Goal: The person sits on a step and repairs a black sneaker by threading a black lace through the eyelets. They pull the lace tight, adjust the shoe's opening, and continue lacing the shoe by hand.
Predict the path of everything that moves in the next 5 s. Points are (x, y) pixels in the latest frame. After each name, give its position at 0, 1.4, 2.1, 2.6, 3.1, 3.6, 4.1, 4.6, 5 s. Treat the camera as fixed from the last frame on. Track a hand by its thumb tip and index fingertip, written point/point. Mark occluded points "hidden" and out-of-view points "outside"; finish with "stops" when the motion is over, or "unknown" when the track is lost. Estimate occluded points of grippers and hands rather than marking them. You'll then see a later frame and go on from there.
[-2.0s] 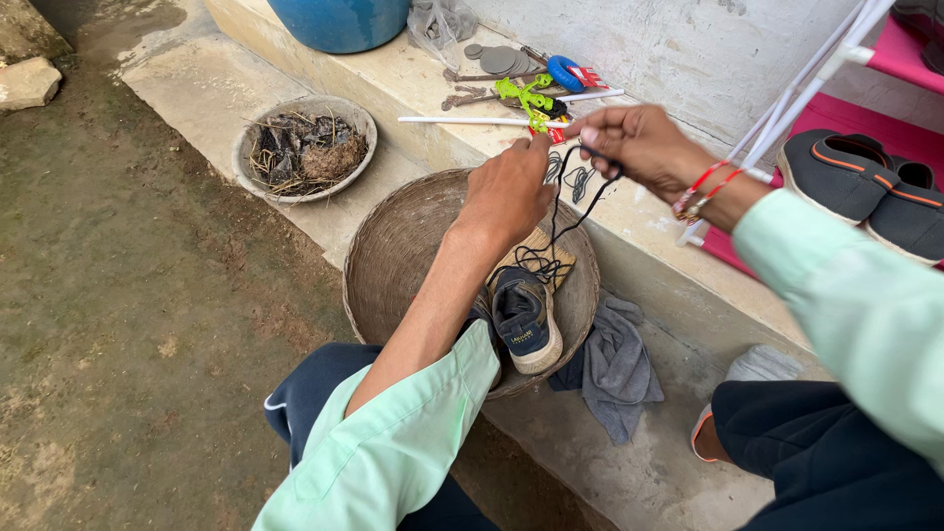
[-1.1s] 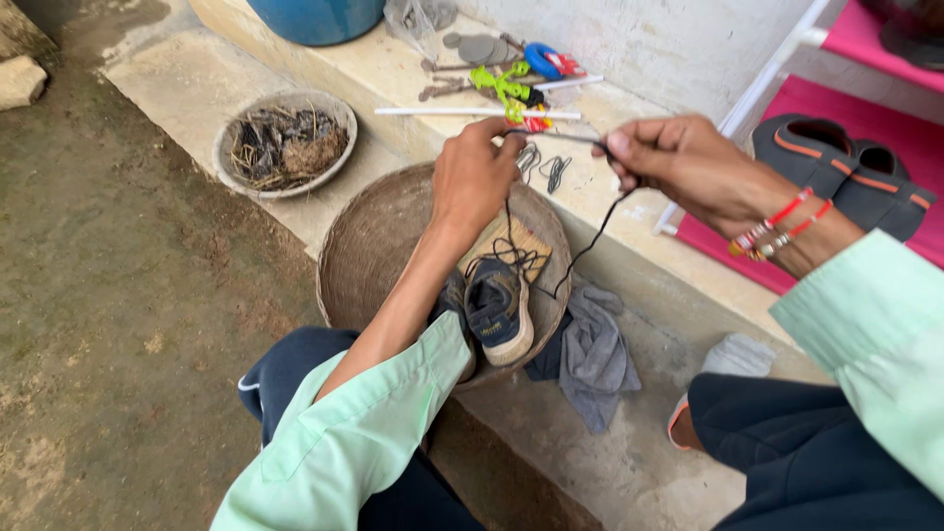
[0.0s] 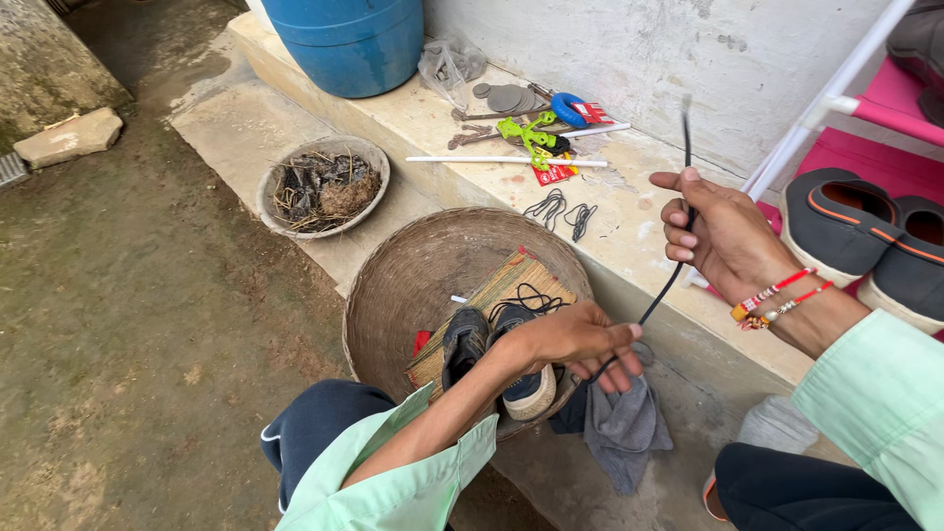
black sneaker with white sole: (524, 369) (547, 311) (642, 141) (601, 186) (604, 219) (613, 237) (607, 249) (597, 247) (598, 242)
black shoelace: (656, 299) (665, 312) (655, 306) (639, 297) (654, 308) (655, 293) (634, 298) stops
left hand: (640, 331)/(632, 371) (567, 378)/(559, 340) (584, 259)/(600, 236) (571, 191)/(567, 168) (569, 189)/(568, 183) (573, 198)/(572, 192) (571, 202)/(571, 192) (569, 202)/(569, 192) (574, 211)/(572, 192)
right hand: (689, 170)/(653, 186) (636, 241)/(624, 245) (639, 207)/(670, 192) (617, 221)/(640, 204) (637, 218)/(657, 214) (639, 185)/(628, 174) (597, 207)/(601, 204) (592, 200)/(593, 198) (584, 215)/(593, 206)

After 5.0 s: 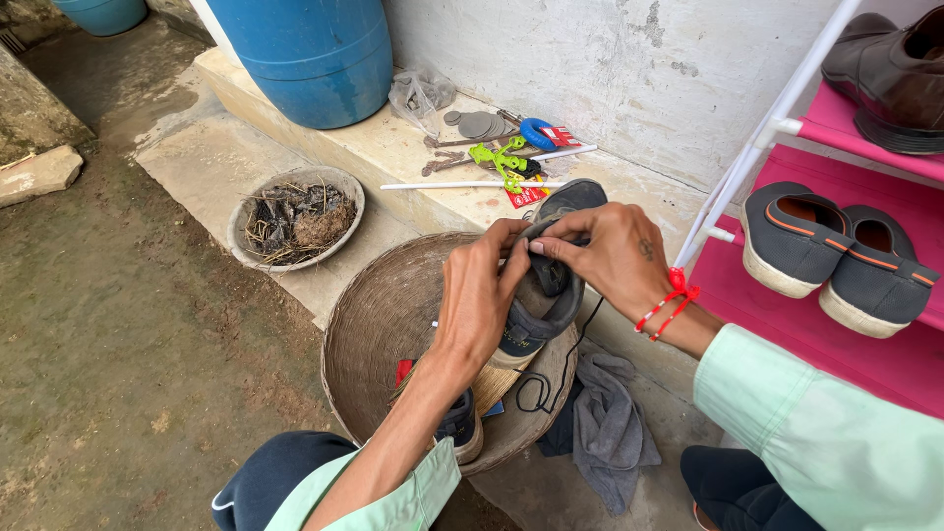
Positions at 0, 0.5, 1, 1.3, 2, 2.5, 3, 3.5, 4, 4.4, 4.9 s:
black sneaker with white sole: (547, 274) (549, 270) (558, 296) (557, 310) (530, 310) (502, 324) (487, 357) (497, 362) (488, 388) (496, 393) (503, 389)
black shoelace: (586, 326) (585, 317) (536, 403) (518, 404) (532, 398) (551, 365) (490, 302) (473, 315) (484, 352) (479, 349) (489, 357)
left hand: (525, 244)/(523, 225) (525, 247)/(524, 223) (524, 246)/(534, 234) (526, 252)/(530, 245) (520, 257)/(513, 256) (486, 227)/(490, 233) (466, 195)/(473, 206) (433, 179)/(436, 184) (460, 314)/(467, 316) (462, 306)/(464, 309) (450, 320)/(455, 320)
right hand: (538, 245)/(547, 236) (540, 238)/(548, 235) (551, 253)/(552, 249) (544, 262)/(548, 258) (539, 273)/(543, 273) (535, 291)/(534, 285) (532, 310)/(526, 309) (538, 280)/(519, 273) (525, 343)/(507, 341) (512, 366)/(497, 361) (516, 426)/(529, 412)

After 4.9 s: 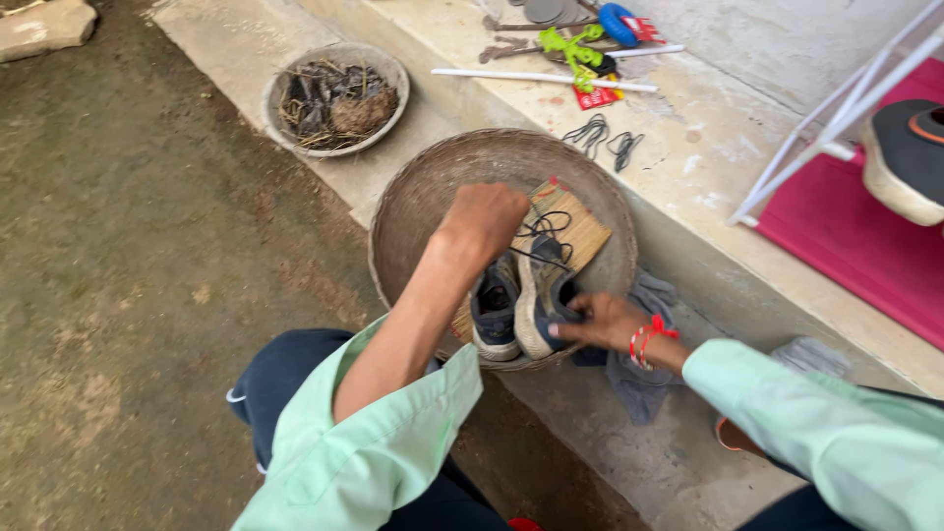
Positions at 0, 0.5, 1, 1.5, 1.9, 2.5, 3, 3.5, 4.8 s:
black sneaker with white sole: (546, 295) (574, 245) (611, 165) (571, 115) (509, 103) (414, 114) (473, 210) (514, 299) (512, 315)
black shoelace: (540, 260) (517, 258) (583, 307) (648, 195) (632, 213) (631, 235) (649, 218) (726, 202) (745, 280)
left hand: (501, 215)/(506, 216) (528, 201)/(516, 201) (588, 192)/(567, 176) (521, 154)/(524, 89) (452, 143)/(462, 82) (365, 157)/(368, 92) (427, 213)/(450, 181) (481, 287)/(508, 265) (523, 338)/(532, 324)
right hand: (556, 333)/(569, 321) (555, 299)/(567, 262) (599, 282)/(602, 250) (685, 226)/(652, 202) (683, 261)/(671, 221) (821, 313)/(826, 326) (886, 135)/(852, 158) (926, 30)/(890, 30) (719, 206)/(698, 194)

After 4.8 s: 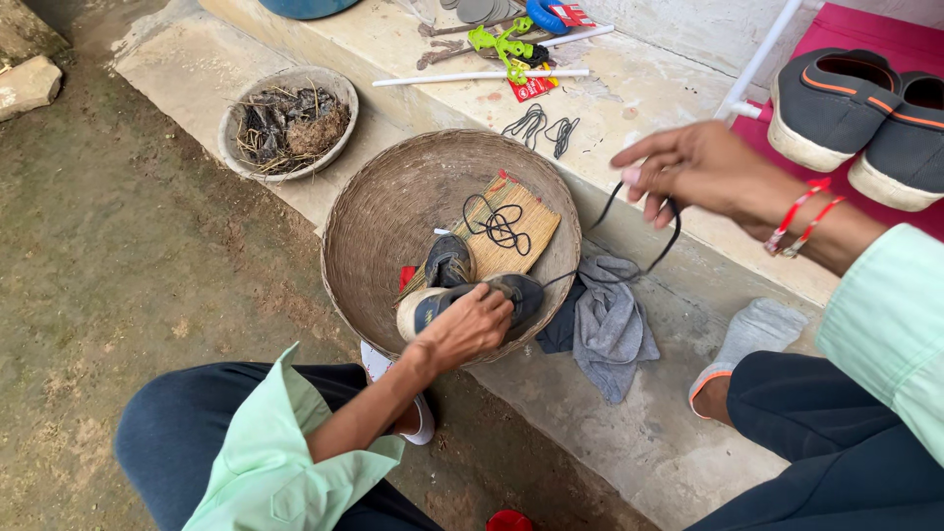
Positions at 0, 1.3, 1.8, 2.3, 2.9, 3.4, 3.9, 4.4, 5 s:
black sneaker with white sole: (469, 307) (559, 259) (545, 239) (523, 222) (520, 212) (522, 213) (520, 206) (531, 223) (530, 214)
black shoelace: (667, 243) (582, 199) (586, 133) (613, 182) (555, 226) (543, 231) (542, 231) (550, 242) (543, 242)
left hand: (483, 328)/(490, 314) (524, 263)/(554, 241) (549, 274)/(550, 241) (525, 254)/(532, 227) (517, 245)/(524, 227) (521, 245)/(527, 227) (520, 244)/(527, 229) (525, 250)/(534, 236) (515, 245)/(528, 238)
right hand: (632, 175)/(616, 168) (606, 197)/(585, 191) (604, 153)/(598, 168) (585, 209)/(576, 195) (563, 224)/(552, 211) (556, 226)/(540, 219) (554, 229)/(558, 219) (565, 240)/(577, 209) (553, 245)/(580, 213)

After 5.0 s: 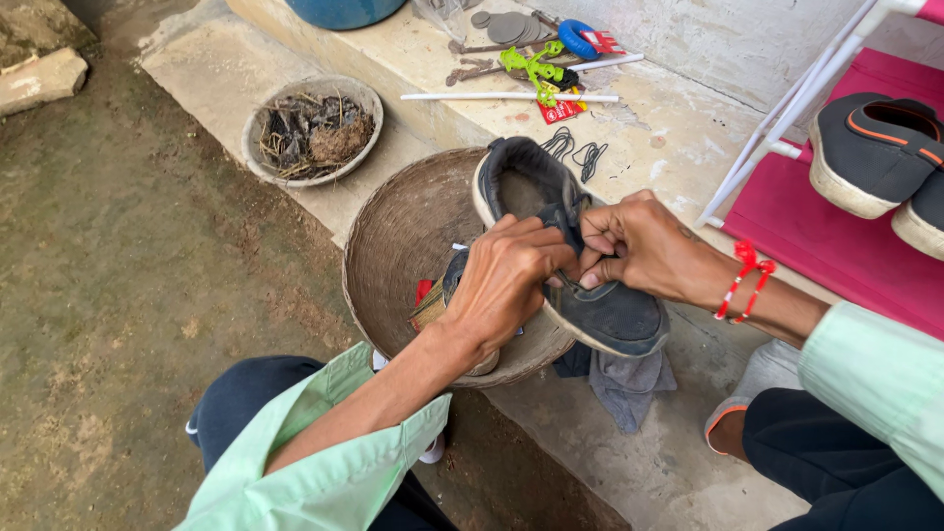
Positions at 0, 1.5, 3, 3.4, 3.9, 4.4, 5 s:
black sneaker with white sole: (569, 248) (552, 177) (521, 173) (529, 181) (500, 164) (470, 153) (454, 136)
black shoelace: (580, 276) (582, 197) (563, 243) (566, 245) (549, 239) (528, 287) (497, 211)
left hand: (553, 279)/(569, 273) (573, 206)/(567, 179) (546, 197)/(534, 169) (552, 206)/(541, 177) (520, 187)/(510, 161) (488, 174)/(479, 149) (476, 167)/(463, 144)
right hand: (589, 279)/(620, 249) (591, 212)/(614, 224) (568, 202)/(593, 203) (571, 215)/(587, 216) (560, 295)/(582, 290) (573, 430)/(581, 405) (606, 280)/(610, 282)

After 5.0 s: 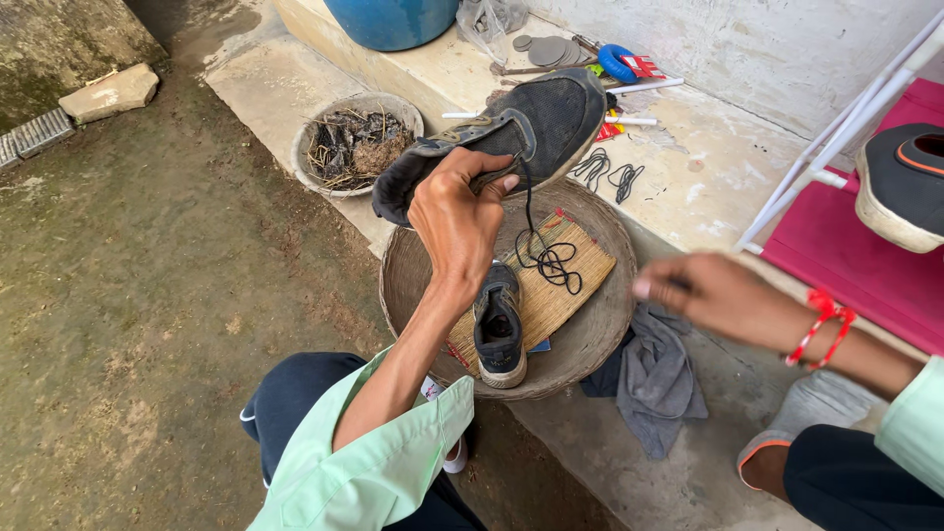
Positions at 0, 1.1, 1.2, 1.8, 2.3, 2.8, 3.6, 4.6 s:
black sneaker with white sole: (494, 148) (586, 189) (584, 189) (598, 208) (597, 213) (587, 190) (572, 192) (578, 204)
black shoelace: (529, 221) (692, 277) (700, 294) (640, 328) (642, 323) (652, 314) (624, 301) (629, 307)
left hand: (514, 177)/(502, 155) (570, 219)/(583, 213) (574, 214)/(585, 205) (569, 192)/(563, 216) (581, 189)/(585, 202) (582, 166)/(595, 187) (580, 171)/(588, 194) (594, 181)/(606, 202)
right hand: (636, 292)/(640, 295) (656, 215)/(695, 173) (658, 212)/(686, 171) (665, 190)/(705, 155) (668, 199)/(700, 160) (662, 189)/(699, 146) (664, 155)/(663, 138) (647, 198)/(631, 179)

